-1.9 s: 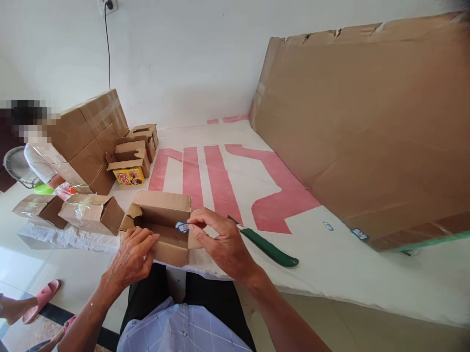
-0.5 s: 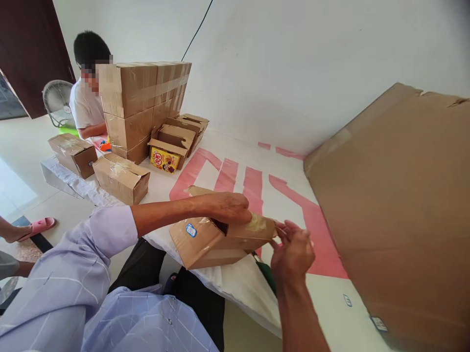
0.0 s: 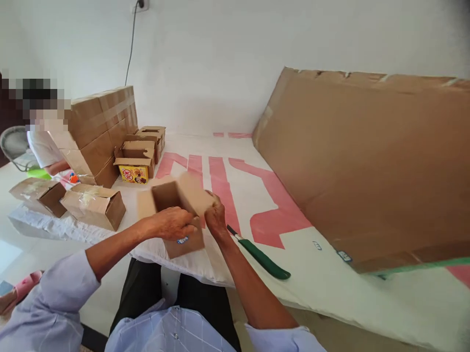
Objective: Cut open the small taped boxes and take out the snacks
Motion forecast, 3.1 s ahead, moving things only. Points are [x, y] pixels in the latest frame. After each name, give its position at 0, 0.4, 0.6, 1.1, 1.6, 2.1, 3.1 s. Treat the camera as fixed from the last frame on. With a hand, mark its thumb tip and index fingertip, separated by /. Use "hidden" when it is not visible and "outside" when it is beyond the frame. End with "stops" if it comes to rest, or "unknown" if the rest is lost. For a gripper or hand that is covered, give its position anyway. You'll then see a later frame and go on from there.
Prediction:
small open cardboard box: [175, 215] [162, 208] [165, 205] [165, 204] [165, 205] [166, 205] [169, 218]
small blue and white sticker: [183, 239] [176, 226] [179, 223] [179, 223] [179, 222] [178, 224] [202, 205]
left hand: [191, 230]/[187, 231] [186, 209]/[176, 220] [189, 206]/[179, 216] [187, 206]/[178, 215] [188, 206]/[179, 215] [188, 206]/[178, 214] [187, 244]/[185, 242]

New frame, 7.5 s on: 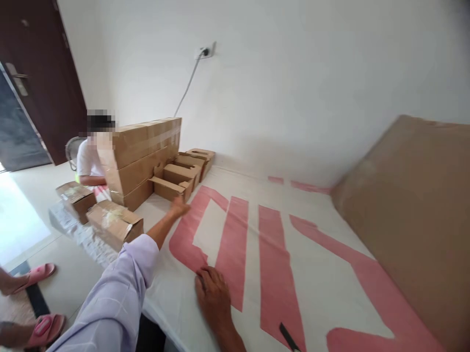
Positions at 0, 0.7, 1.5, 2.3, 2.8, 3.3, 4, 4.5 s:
small taped cardboard box: [115, 224] [123, 235] [180, 275] [181, 280] [181, 281] [182, 280] [184, 278] [186, 277]
green-handled knife: [295, 346] [295, 346] outside [193, 257] [185, 258] [178, 255] [239, 273] outside
left hand: [194, 201]/[191, 196] [105, 223]/[103, 214] [147, 254]/[149, 256] [149, 263]/[154, 255] [148, 266]/[155, 256] [149, 266]/[156, 255] [152, 268]/[160, 251] [154, 279]/[162, 240]
right hand: [197, 277]/[194, 275] [193, 276]/[191, 273] outside [188, 259]/[188, 268] [185, 257]/[186, 269] [182, 253]/[190, 266] [238, 268]/[245, 284] outside

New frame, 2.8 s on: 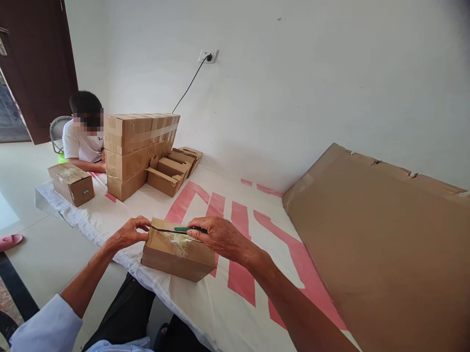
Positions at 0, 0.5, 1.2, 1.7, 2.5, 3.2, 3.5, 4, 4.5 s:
small taped cardboard box: [178, 251] [179, 251] [181, 248] [183, 247] [185, 262] [184, 260] [187, 261] [199, 276] [199, 276]
green-handled knife: [188, 230] [183, 227] [230, 238] [278, 311] [293, 322] stops
green and clear snack bag: hidden hidden [183, 243] [183, 243] [183, 243] [183, 243] [184, 257] [209, 235] [190, 193]
left hand: [151, 239]/[156, 231] [151, 239]/[157, 231] [155, 240]/[161, 228] [157, 248]/[162, 219] [172, 261]/[169, 222] [159, 249]/[162, 231] [168, 262]/[164, 231] [193, 259]/[195, 229] [190, 203]/[190, 196]
right hand: [189, 228]/[187, 239] [185, 226]/[190, 237] [227, 237]/[230, 250] [274, 313]/[275, 310] [214, 270]/[220, 255] [210, 266]/[202, 260] [203, 243]/[204, 258] [204, 194]/[207, 205] [204, 199]/[192, 204]

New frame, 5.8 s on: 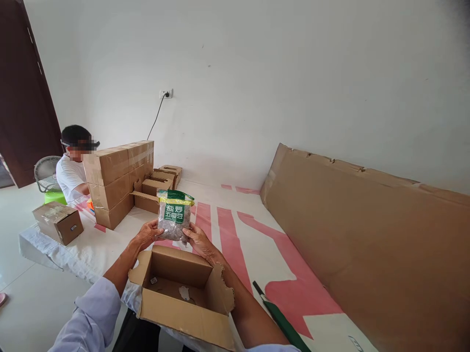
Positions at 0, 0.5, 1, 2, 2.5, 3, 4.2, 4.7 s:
small taped cardboard box: [182, 291] [182, 291] [182, 291] [188, 282] [167, 261] [172, 268] [158, 250] [180, 249]
green and clear snack bag: [174, 215] [176, 220] [180, 222] [174, 221] [146, 203] stops
left hand: [165, 230]/[166, 223] [167, 235]/[167, 228] [169, 237]/[170, 230] [167, 315]/[170, 286] [142, 296]/[147, 290] [145, 289]/[151, 281] [118, 252]/[119, 250] [155, 243]/[161, 237]
right hand: [182, 230]/[180, 223] [184, 235]/[182, 228] [187, 237]/[184, 232] [185, 226]/[186, 226] [152, 205]/[155, 204] [168, 215]/[167, 211] [199, 281]/[193, 276] [195, 262]/[190, 260]

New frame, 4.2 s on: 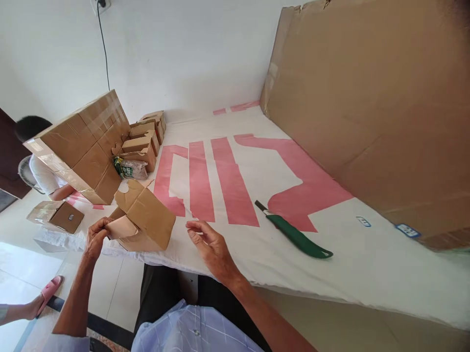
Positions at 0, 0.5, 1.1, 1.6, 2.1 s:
small taped cardboard box: [142, 219] [164, 209] [177, 197] [166, 206] [165, 208]
left hand: [109, 234]/[110, 232] [139, 214]/[145, 204] [174, 194]/[177, 194] [181, 224]/[192, 189] [167, 240]/[167, 224]
right hand: [190, 231]/[185, 227] [187, 212]/[185, 211] [202, 201]/[202, 208] unknown

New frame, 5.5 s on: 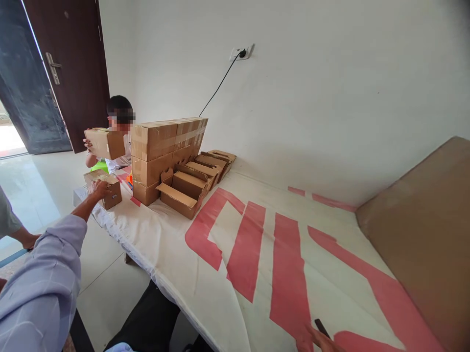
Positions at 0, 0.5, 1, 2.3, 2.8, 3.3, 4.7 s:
small taped cardboard box: [104, 189] [198, 256] [222, 285] [225, 287] [228, 286] [228, 290] [226, 286]
green-handled knife: [327, 337] [327, 337] [327, 337] [327, 337] outside [268, 284] [255, 275]
left hand: [118, 191]/[114, 189] [204, 280]/[202, 260] [179, 249]/[185, 244] [186, 264]/[192, 255] [187, 259]/[198, 252] [191, 265]/[203, 254] [187, 262]/[199, 256]

